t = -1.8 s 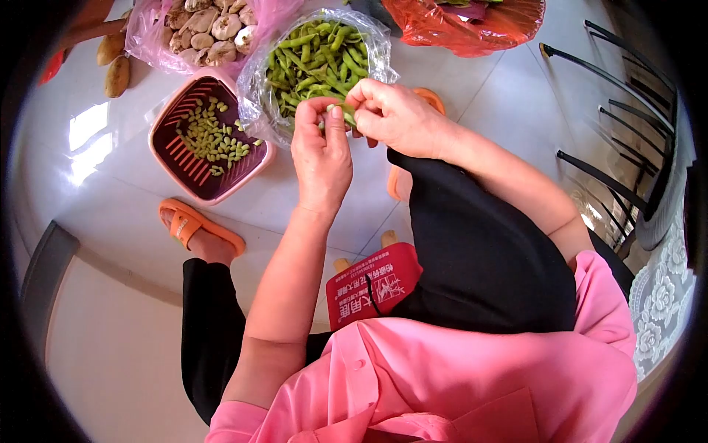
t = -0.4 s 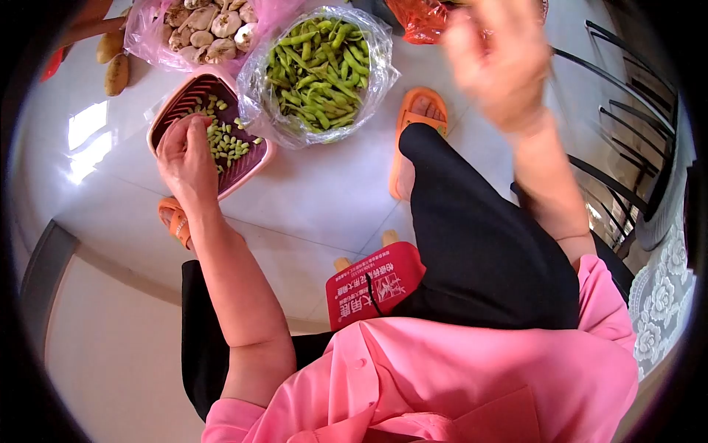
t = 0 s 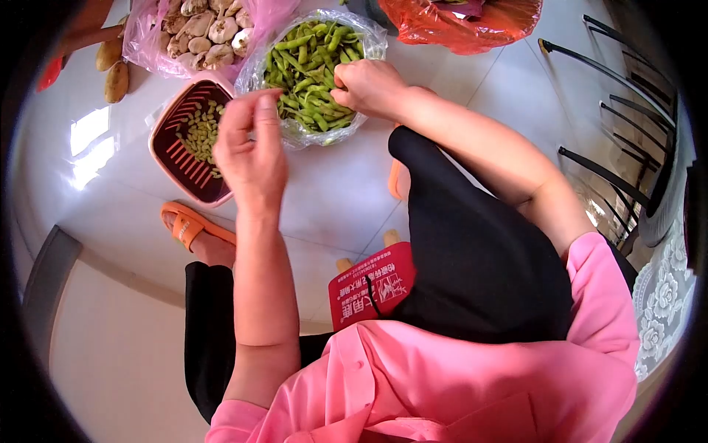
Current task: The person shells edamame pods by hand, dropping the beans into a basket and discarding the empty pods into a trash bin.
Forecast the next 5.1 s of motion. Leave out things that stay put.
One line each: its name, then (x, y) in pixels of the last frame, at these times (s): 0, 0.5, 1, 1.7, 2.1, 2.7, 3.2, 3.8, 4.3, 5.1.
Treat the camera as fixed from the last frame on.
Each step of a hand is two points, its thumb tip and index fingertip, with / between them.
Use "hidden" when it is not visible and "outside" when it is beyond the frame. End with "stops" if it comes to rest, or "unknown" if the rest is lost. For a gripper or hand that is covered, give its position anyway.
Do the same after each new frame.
green edamame pod: hidden (326, 102) (331, 110) (333, 106) (335, 109) (349, 98) hidden hidden hidden hidden
left hand: (265, 98)/(274, 89) (324, 114)/(318, 102) (333, 121)/(323, 112) (309, 107)/(320, 98) (332, 113)/(325, 105) (333, 114)/(331, 106) (194, 139)/(201, 127) (310, 119)/(314, 105) (323, 114)/(314, 101) (336, 121)/(326, 110)
right hand: (338, 91)/(349, 85) (332, 103)/(335, 107) (337, 108)/(337, 109) (350, 93)/(351, 99) (338, 97)/(337, 98) (341, 116)/(342, 118) outside (348, 98)/(347, 88) (332, 101)/(329, 102) (338, 115)/(345, 112)

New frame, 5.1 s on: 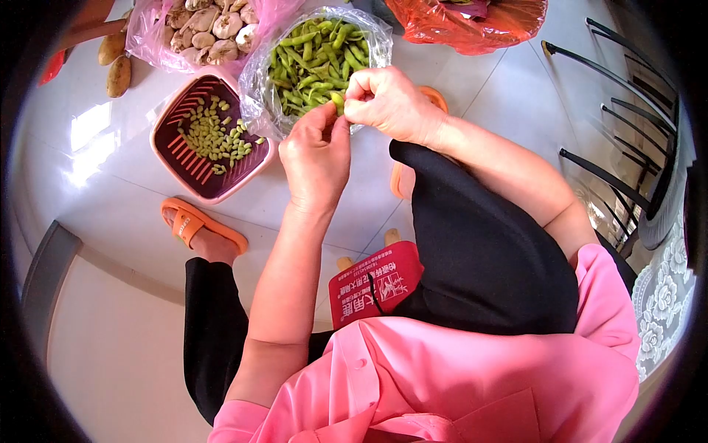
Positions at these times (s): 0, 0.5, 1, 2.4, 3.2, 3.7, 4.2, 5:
left hand: (341, 118)/(331, 107) (340, 110)/(350, 105) (347, 111)/(346, 112) (179, 115)/(203, 101) (333, 113)/(335, 82) (342, 110)/(328, 94) (345, 113)/(330, 102) (326, 102)/(329, 97)
right hand: (343, 112)/(350, 109) (351, 104)/(361, 111) (356, 109)/(357, 109) outside (352, 97)/(352, 84) (344, 96)/(344, 101) (348, 106)/(353, 107) (336, 118)/(344, 113)

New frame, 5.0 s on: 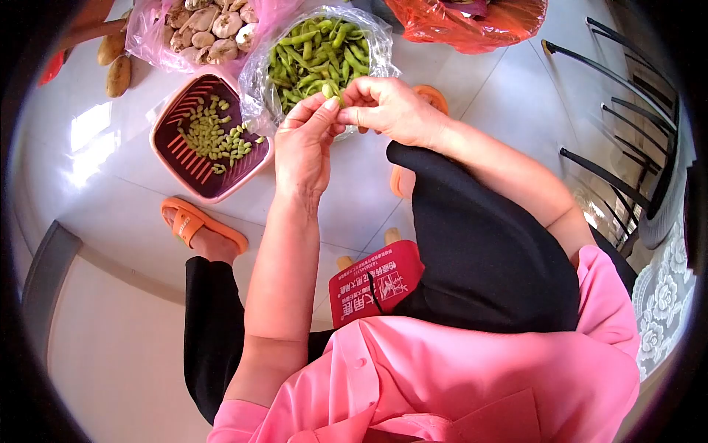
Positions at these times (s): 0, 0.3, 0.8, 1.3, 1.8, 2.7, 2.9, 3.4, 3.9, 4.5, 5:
green edamame pod: (332, 93) (338, 96) (352, 102) (350, 113) hidden hidden hidden hidden hidden hidden hidden
green edamame pod: hidden hidden hidden hidden hidden hidden hidden (339, 92) (340, 102) (346, 101) (338, 113)
left hand: (327, 101)/(330, 96) (334, 106)/(332, 100) (347, 107)/(336, 94) (337, 112)/(343, 110) (193, 121)/(212, 123) (354, 110)/(356, 79) (343, 109)/(336, 79) (341, 111)/(330, 101) (350, 117)/(335, 113) (346, 112)/(352, 113) (343, 117)/(337, 112)
right hand: (336, 117)/(344, 112) (348, 108)/(352, 115) (354, 111)/(358, 106) (357, 119)/(357, 119) (451, 15)/(448, 1) (356, 84)/(362, 72) (353, 110)/(350, 96) (348, 97)/(349, 100) (349, 106)/(351, 109) (353, 106)/(363, 110) (348, 123)/(353, 111)

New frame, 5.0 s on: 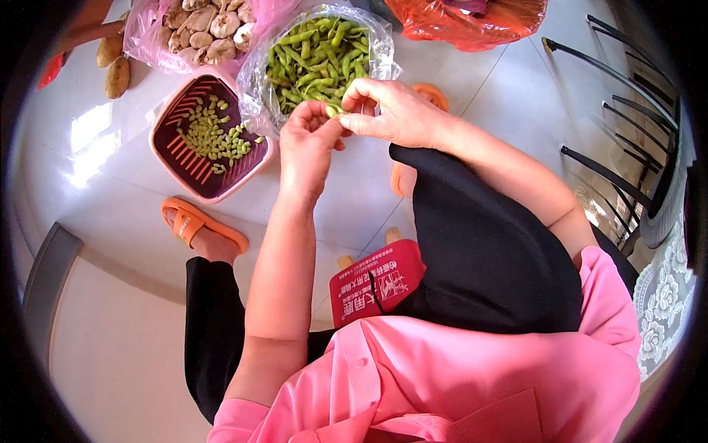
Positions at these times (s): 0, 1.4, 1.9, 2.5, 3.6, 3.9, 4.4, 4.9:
left hand: (341, 116)/(335, 111) (328, 111)/(346, 111) (239, 113)/(249, 105) (210, 112)/(225, 95) (344, 115)/(332, 110) (339, 108)/(341, 101) (330, 102)/(337, 101) (325, 102)/(333, 108)
right hand: (347, 122)/(351, 110) (346, 123)/(354, 133) (472, 10)/outside (301, 47)/(304, 41) (347, 109)/(355, 107) (345, 98)/(353, 104) (353, 107)/(359, 102) (354, 111)/(361, 107)

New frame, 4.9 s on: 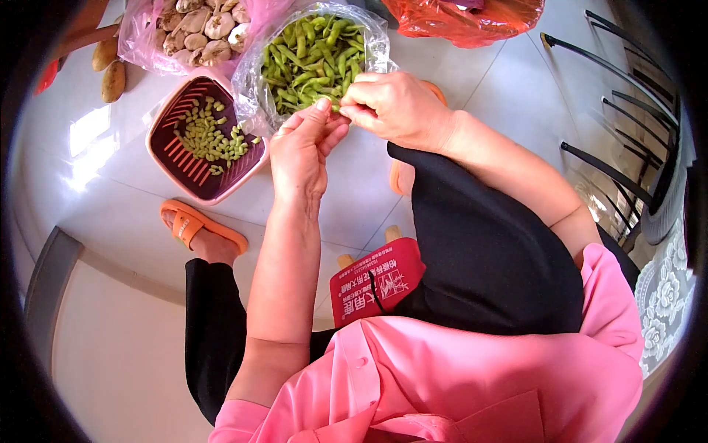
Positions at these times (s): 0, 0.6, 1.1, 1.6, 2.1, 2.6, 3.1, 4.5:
green edamame pod: (335, 109) (340, 108) (345, 115) (345, 122) (355, 121) hidden hidden hidden
left hand: (320, 102)/(329, 107) (335, 106)/(343, 108) (335, 114)/(344, 112) (323, 116)/(338, 112) (334, 116)/(350, 111) (188, 107)/(200, 86) (211, 105)/(218, 85) (338, 111)/(324, 99)
right hand: (349, 110)/(357, 106) (353, 110)/(359, 112) (356, 113)/(352, 114) (362, 121)/(361, 119) (355, 125)/(367, 116) (480, 1)/outside (325, 78)/(319, 72) (340, 101)/(343, 104)

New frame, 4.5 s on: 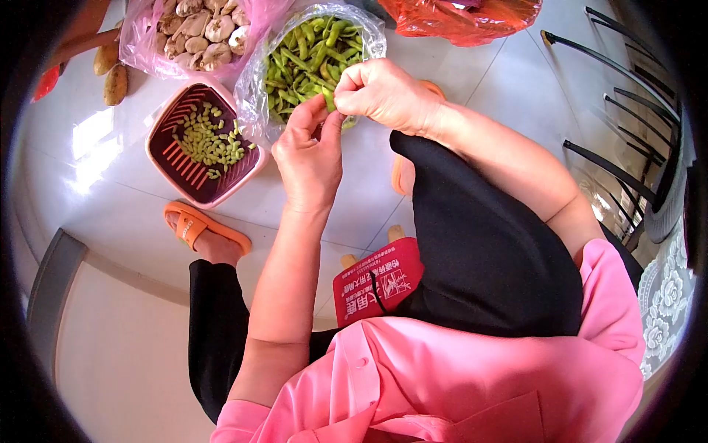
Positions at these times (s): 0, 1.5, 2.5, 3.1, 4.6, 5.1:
green edamame pod: (329, 100) (326, 101) (330, 97) (333, 99) (340, 115) (351, 117)
left hand: (336, 112)/(323, 100) (322, 108)/(321, 99) (340, 100)/(338, 96) (341, 102)/(338, 103) (326, 112)/(341, 108) (343, 116)/(359, 120)
right hand: (338, 103)/(341, 106) (335, 107)/(340, 113) (346, 104)/(359, 99) (352, 105)/(362, 100) (347, 120)/(351, 118) (352, 125)/(362, 116)

